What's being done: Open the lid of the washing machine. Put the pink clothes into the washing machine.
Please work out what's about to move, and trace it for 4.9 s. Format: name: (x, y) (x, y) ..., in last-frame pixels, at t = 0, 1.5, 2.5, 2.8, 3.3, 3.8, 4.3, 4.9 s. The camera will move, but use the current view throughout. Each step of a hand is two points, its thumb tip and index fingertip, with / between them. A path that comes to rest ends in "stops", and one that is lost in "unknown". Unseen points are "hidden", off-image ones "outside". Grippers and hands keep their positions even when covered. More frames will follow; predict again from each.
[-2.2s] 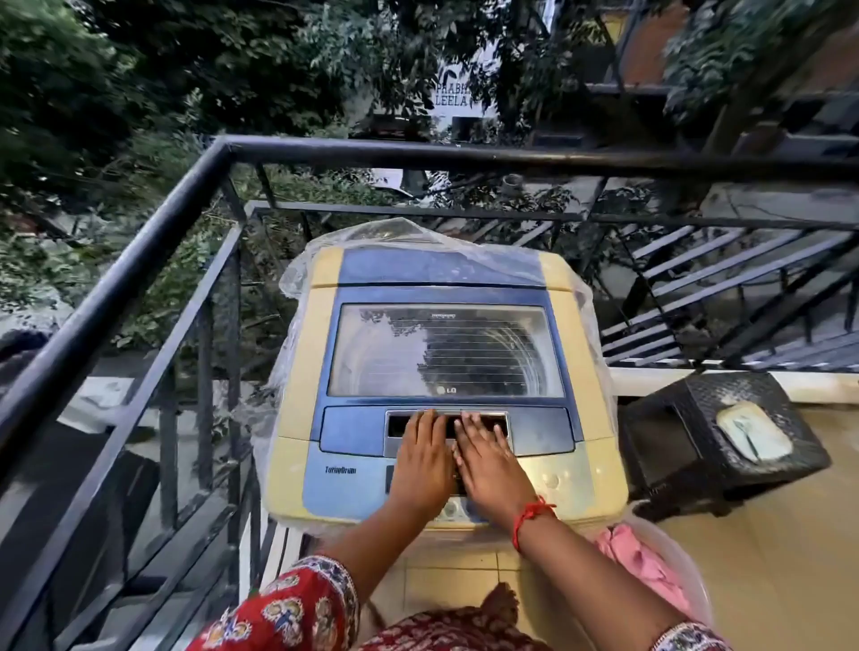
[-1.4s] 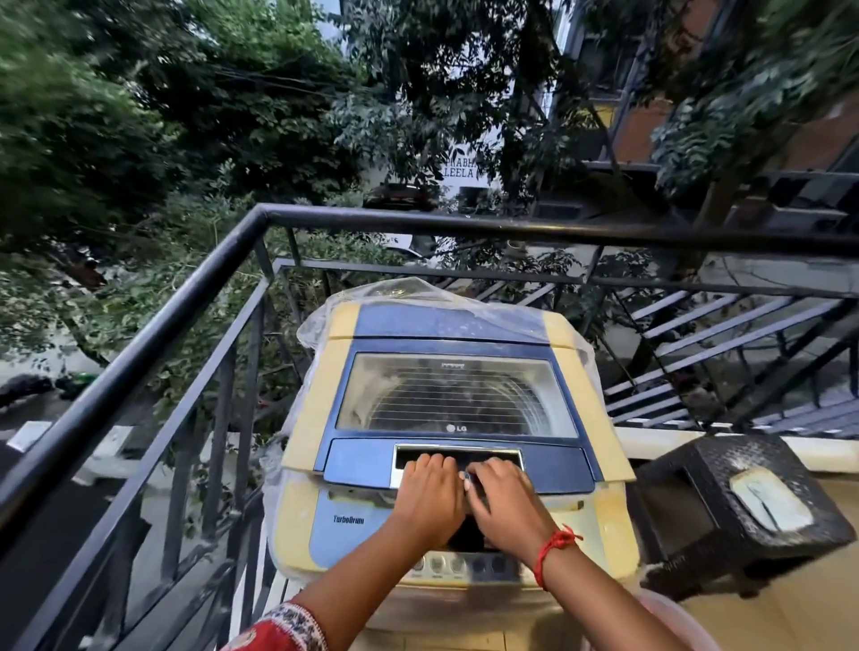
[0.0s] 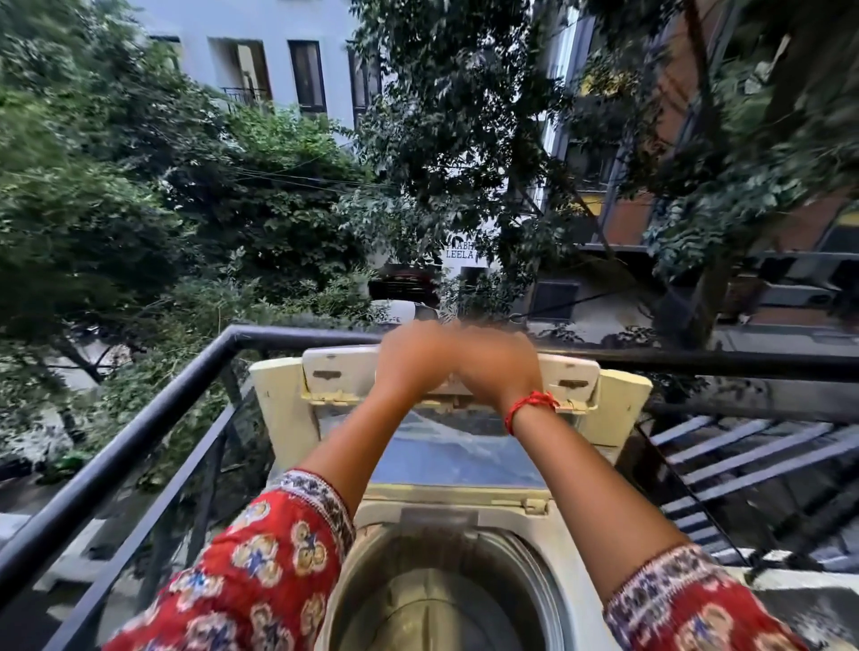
folding washing machine lid with glass window: (450, 423) (450, 405) stops
left hand: (459, 318)/(438, 349) (466, 364)/(466, 332) outside outside outside outside outside outside
right hand: (464, 334)/(469, 356) (480, 366)/(490, 327) outside outside outside outside outside outside

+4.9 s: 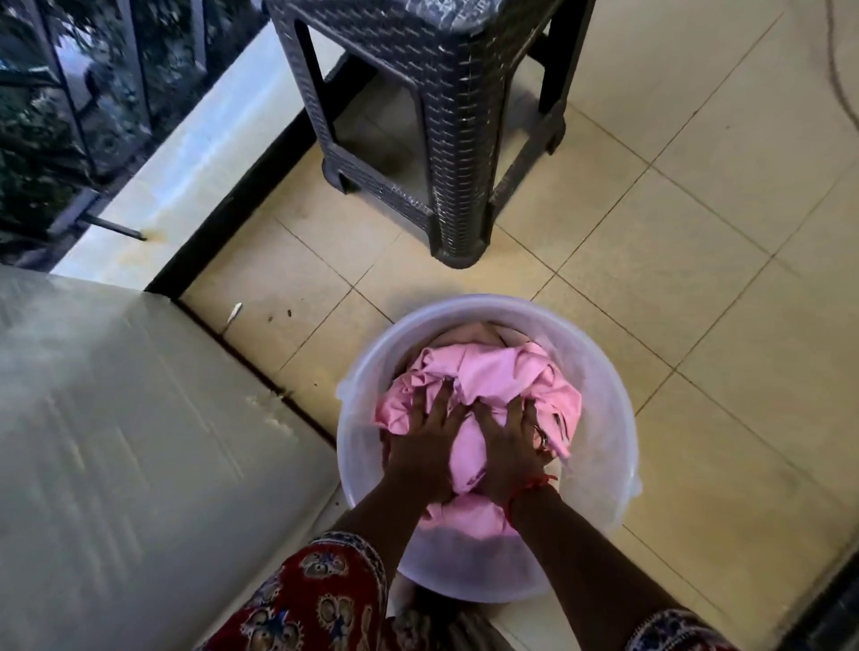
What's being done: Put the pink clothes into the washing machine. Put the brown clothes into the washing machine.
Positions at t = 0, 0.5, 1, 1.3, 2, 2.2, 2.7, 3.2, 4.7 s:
pink clothes: (472, 423) (487, 445) (628, 639) hidden hidden hidden hidden outside outside
left hand: (474, 480)/(461, 391) (470, 483)/(481, 464) outside unknown
right hand: (457, 482)/(474, 401) (500, 460)/(494, 446) unknown

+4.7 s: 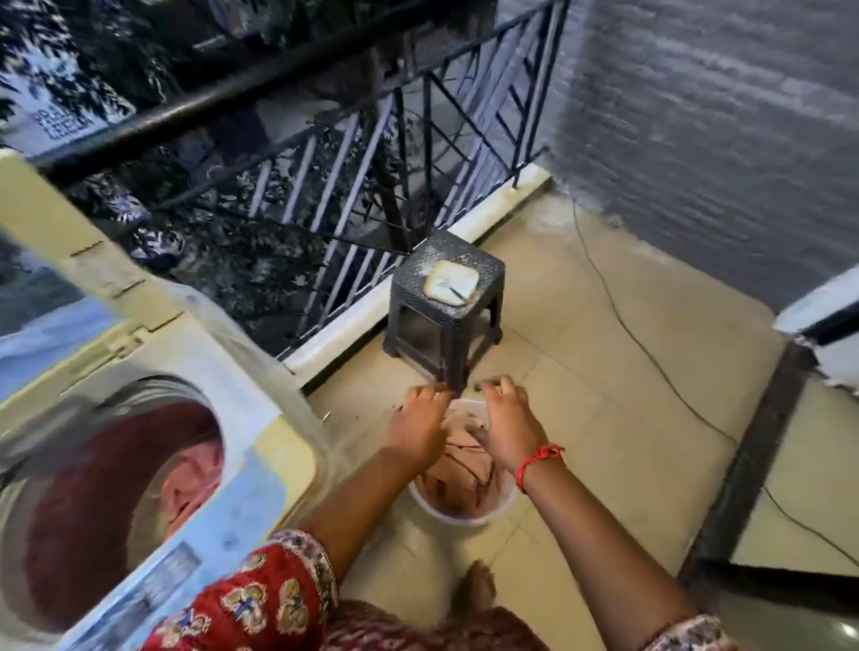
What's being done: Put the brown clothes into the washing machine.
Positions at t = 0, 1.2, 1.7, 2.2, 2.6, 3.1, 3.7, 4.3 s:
brown clothes: (463, 470) (463, 470) (461, 471) (463, 468) (475, 434) (486, 375) (483, 265) (80, 169)

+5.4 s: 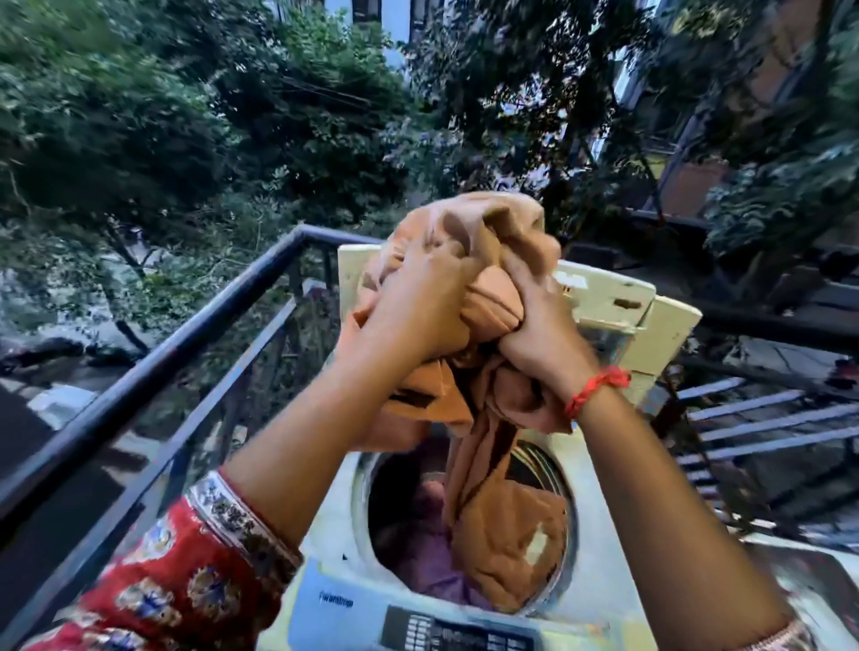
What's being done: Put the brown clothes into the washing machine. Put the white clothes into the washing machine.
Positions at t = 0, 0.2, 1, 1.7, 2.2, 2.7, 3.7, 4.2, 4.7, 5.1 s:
brown clothes: (476, 349) (474, 392) (458, 487) (467, 526) (463, 537) stops
left hand: (459, 317)/(476, 281) (464, 400)/(489, 344) (460, 500)/(472, 440) (466, 510)/(471, 479) (633, 597)/(649, 545) outside outside outside outside outside
right hand: (493, 324)/(490, 253) (496, 405)/(492, 334) (485, 499)/(476, 447) (488, 522)/(495, 479) (640, 629)/(671, 582) outside outside outside outside outside

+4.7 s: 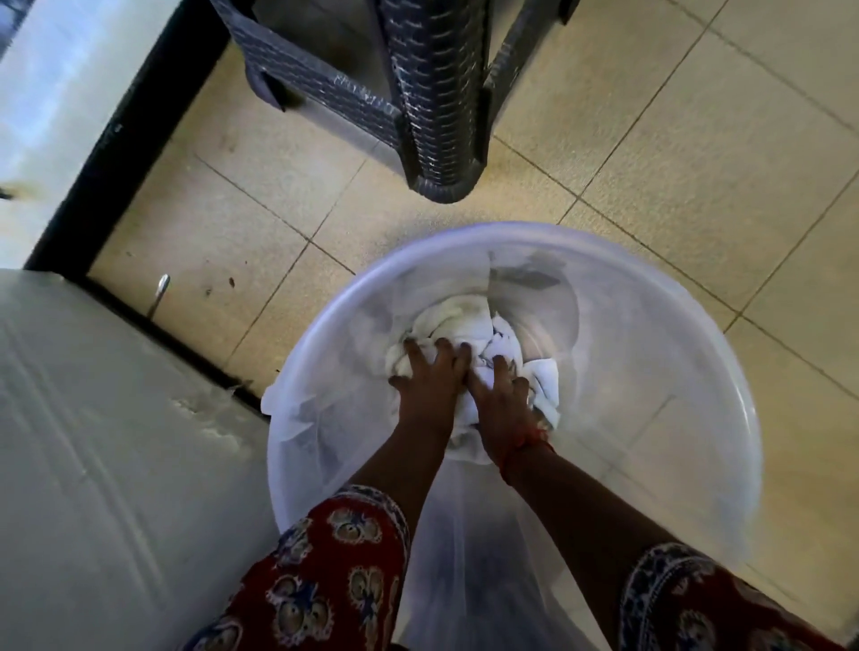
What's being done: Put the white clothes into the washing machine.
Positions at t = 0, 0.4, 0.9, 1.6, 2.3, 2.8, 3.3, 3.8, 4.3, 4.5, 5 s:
white clothes: (470, 369) (479, 390) hidden hidden hidden hidden hidden hidden hidden hidden hidden
left hand: (449, 391)/(457, 347) (464, 423)/(463, 390) unknown
right hand: (474, 416)/(467, 361) (472, 438)/(464, 416) unknown

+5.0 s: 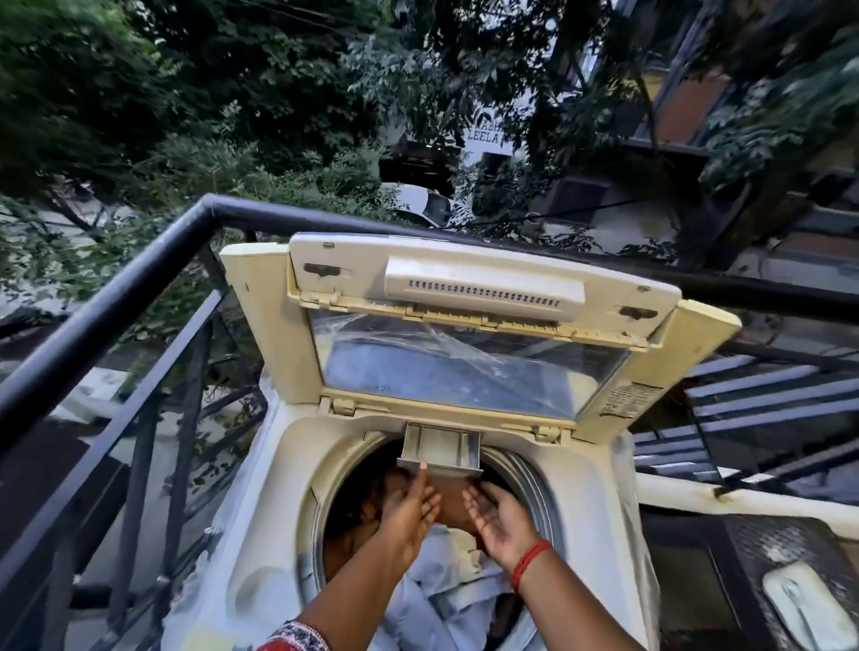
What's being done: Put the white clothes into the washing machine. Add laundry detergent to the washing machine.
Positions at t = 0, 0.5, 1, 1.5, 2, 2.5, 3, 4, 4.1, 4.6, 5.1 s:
square detergent tray: (809, 604) (809, 604) (809, 604) (809, 604) (810, 607) (824, 594) (774, 555) (423, 504) (411, 501) (391, 510) (386, 537)
small metal spoon: (804, 615) (804, 615) (804, 615) (804, 615) (802, 615) (815, 603) (765, 571) (480, 498) (458, 504) (418, 555) (456, 458)
left hand: (431, 468)/(428, 483) (615, 526)/(620, 539) (839, 624)/(807, 629) (771, 585)/(757, 585) (769, 580)/(764, 582) (776, 570)/(773, 573) (724, 542)/(728, 545) (368, 513)/(385, 527) (356, 510)/(373, 516) (341, 527)/(352, 527) (329, 550)/(340, 551)
right hand: (481, 486)/(473, 485) (681, 584)/(671, 571) outside outside (831, 649)/outside (849, 648)/outside (829, 622)/(837, 617) (504, 528)/(486, 513) (484, 535)/(463, 518) (442, 564)/(430, 564) (474, 475)/(467, 473)

